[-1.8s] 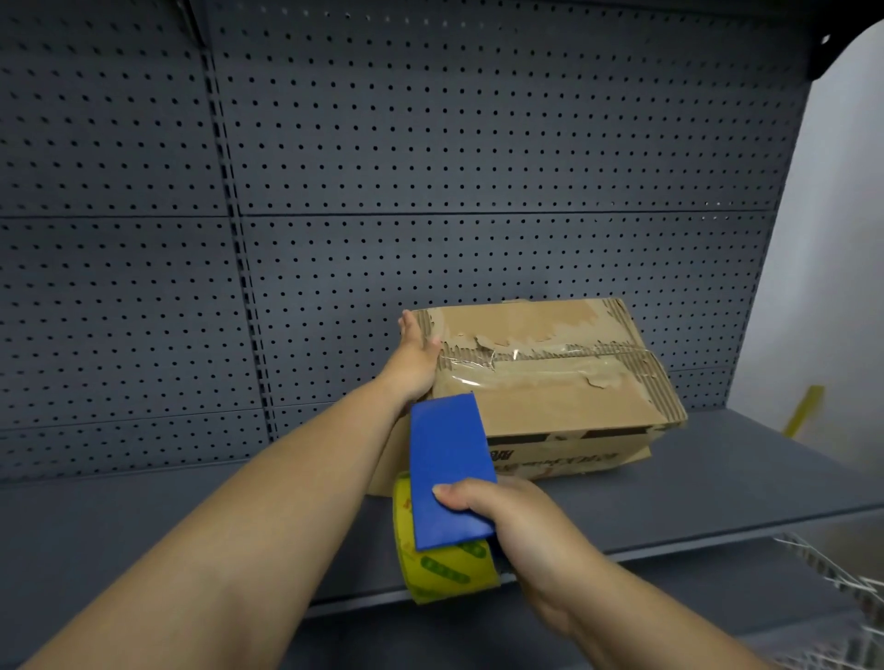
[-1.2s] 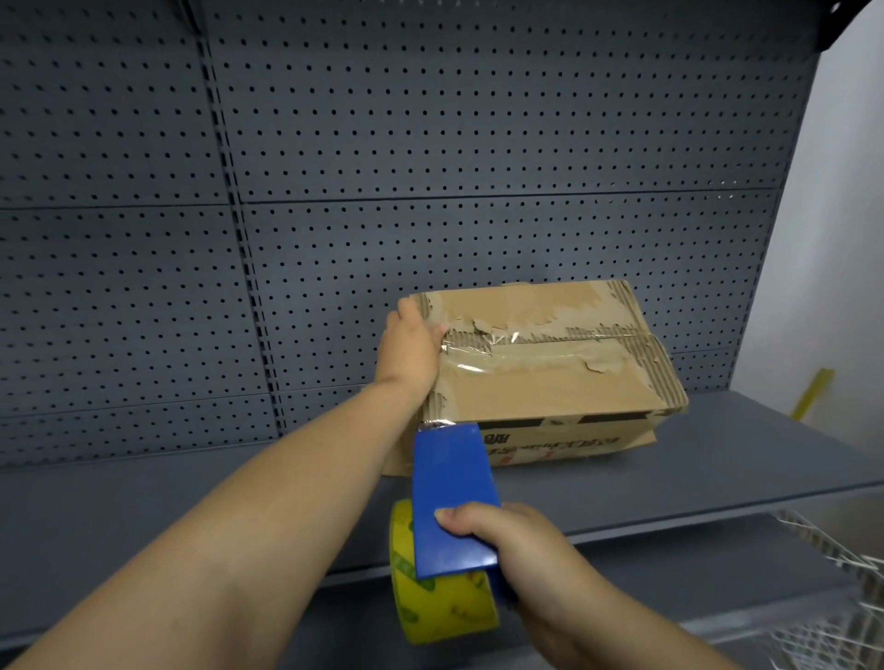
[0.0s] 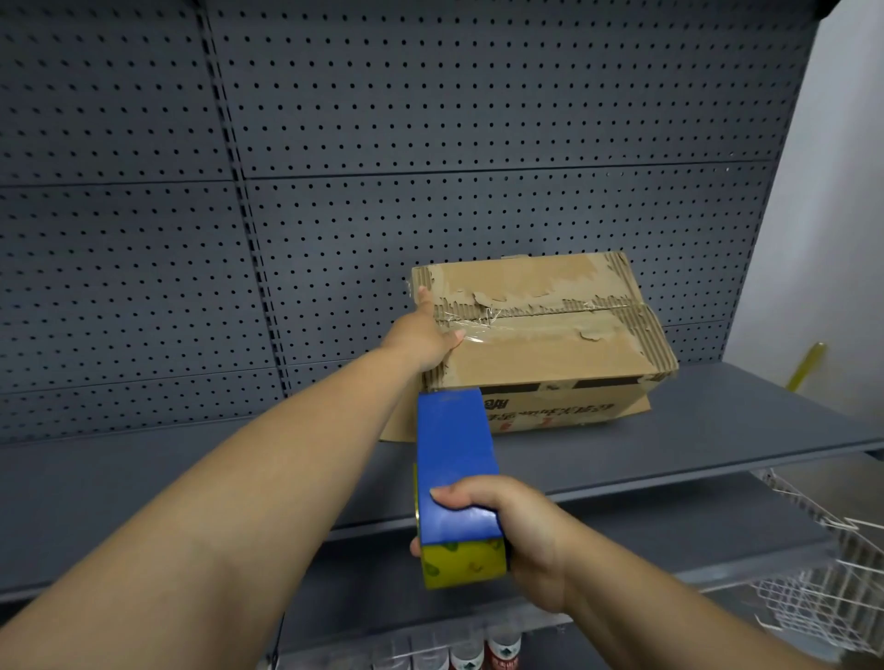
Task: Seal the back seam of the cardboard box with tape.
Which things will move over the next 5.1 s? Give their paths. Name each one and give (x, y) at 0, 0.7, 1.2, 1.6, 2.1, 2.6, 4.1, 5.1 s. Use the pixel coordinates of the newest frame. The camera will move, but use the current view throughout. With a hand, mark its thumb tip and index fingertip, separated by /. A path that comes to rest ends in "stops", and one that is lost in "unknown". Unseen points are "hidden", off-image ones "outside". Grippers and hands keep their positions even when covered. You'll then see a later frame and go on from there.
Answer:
blue tape dispenser with yellow tape roll: (457, 486) (470, 501) (453, 493) (468, 486) (468, 467) (470, 506) (784, 390) (775, 319)
brown cardboard box: (533, 341) (535, 337) (531, 335) (529, 333) (531, 337) (537, 339) (600, 342) (651, 321)
left hand: (460, 327)/(418, 280) (456, 324)/(438, 294) (463, 364)/(460, 321) (466, 363)/(462, 319) (469, 368)/(462, 325) (468, 366)/(462, 323) (556, 373)/(512, 319) (697, 267)/(712, 286)
right hand: (431, 499)/(416, 501) (445, 488)/(434, 502) (432, 490)/(410, 498) (445, 465)/(429, 478) (433, 438)/(426, 455) (437, 471)/(430, 493) (785, 386)/(755, 394) (787, 358)/(745, 329)

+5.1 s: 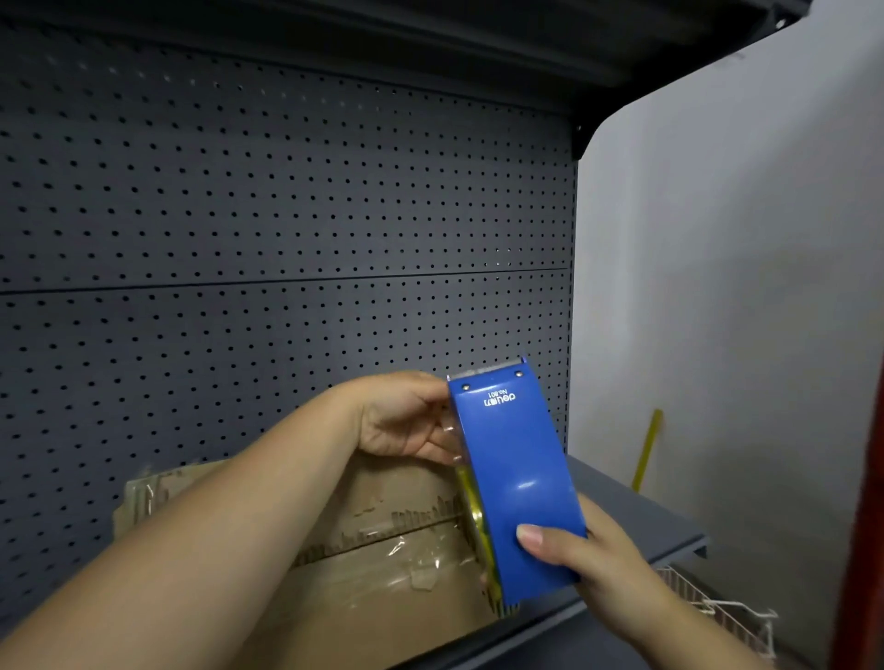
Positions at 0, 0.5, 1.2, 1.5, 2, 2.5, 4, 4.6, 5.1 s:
blue tape dispenser with yellow tape roll: (514, 486) (555, 529) (537, 506) (533, 483) (511, 475) (515, 481) (544, 583) (543, 565) (515, 576)
brown cardboard box: (345, 546) (345, 546) (345, 546) (345, 546) (344, 472) (368, 468) (361, 476) (355, 479) (362, 492)
left hand: (475, 394)/(492, 415) (465, 418)/(474, 419) (460, 360)/(455, 367) (463, 360)/(455, 371) (442, 363)/(438, 369) (456, 377)/(472, 356) (440, 371)/(446, 370) (441, 406)/(441, 402) (457, 430)/(441, 392)
right hand: (527, 545)/(486, 501) (585, 594)/(524, 551) (529, 558)/(498, 538) (526, 513)/(493, 504) (501, 493)/(469, 488) (509, 497)/(480, 491) (561, 605)/(503, 594) (545, 557)/(512, 564) (521, 601)/(463, 582)

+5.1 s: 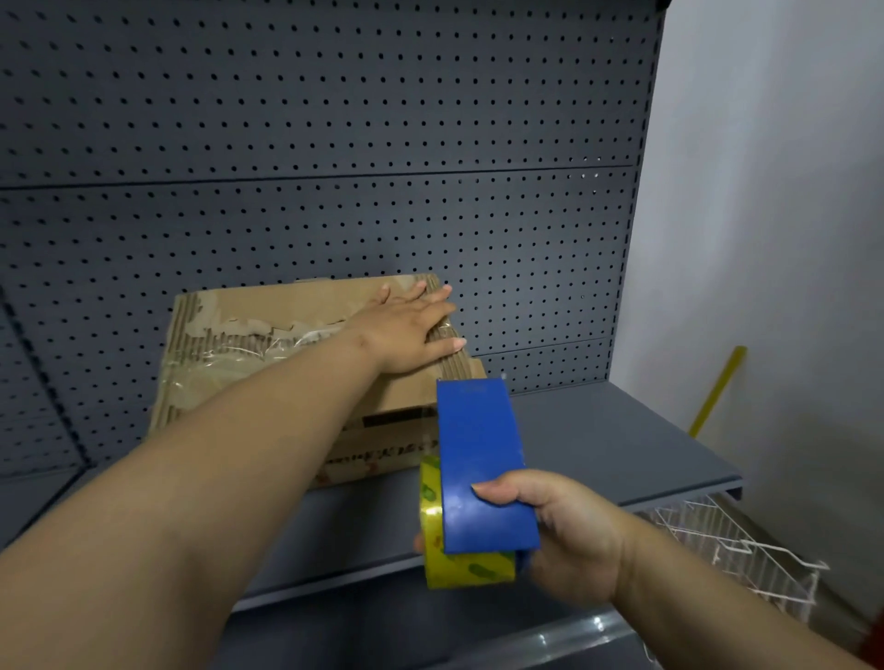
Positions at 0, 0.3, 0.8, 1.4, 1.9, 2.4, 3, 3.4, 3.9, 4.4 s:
blue tape dispenser with yellow tape roll: (478, 481) (500, 511) (524, 546) (513, 489) (510, 503) (541, 490) (529, 496) (540, 475) (497, 511) (537, 504)
left hand: (460, 339)/(453, 301) (464, 342)/(457, 302) (461, 333)/(460, 294) (488, 381)/(469, 316) stops
right hand: (471, 504)/(430, 479) (515, 550)/(452, 518) (515, 554)/(491, 561) (490, 446)/(479, 480) (486, 450)/(478, 477) (510, 435)/(511, 464) (498, 446)/(495, 472) (509, 423)/(509, 444) (457, 460)/(462, 486) (493, 444)/(498, 466)

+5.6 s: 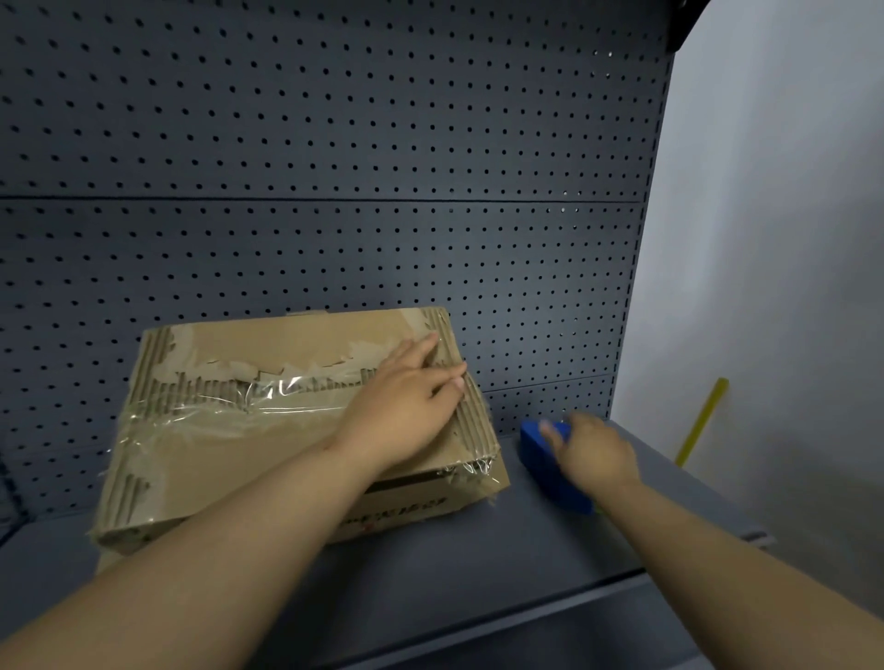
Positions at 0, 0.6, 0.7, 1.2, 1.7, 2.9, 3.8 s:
blue tape dispenser with yellow tape roll: (555, 467) (596, 476) stops
brown cardboard box: (301, 426) (298, 430) (298, 431) (311, 437) (311, 439) (308, 529) (271, 385)
left hand: (462, 371)/(470, 349) (453, 384)/(466, 357) (442, 383)/(452, 357) (223, 399)/(215, 356) (224, 397)/(202, 346) outside/(130, 439) (15, 430)/(39, 455)
right hand: (548, 418)/(564, 422) (500, 390)/(472, 371) (500, 388)/(469, 367) (535, 398)/(515, 379) (508, 398)/(505, 404) (531, 363)/(486, 412) (436, 420)/(435, 401)

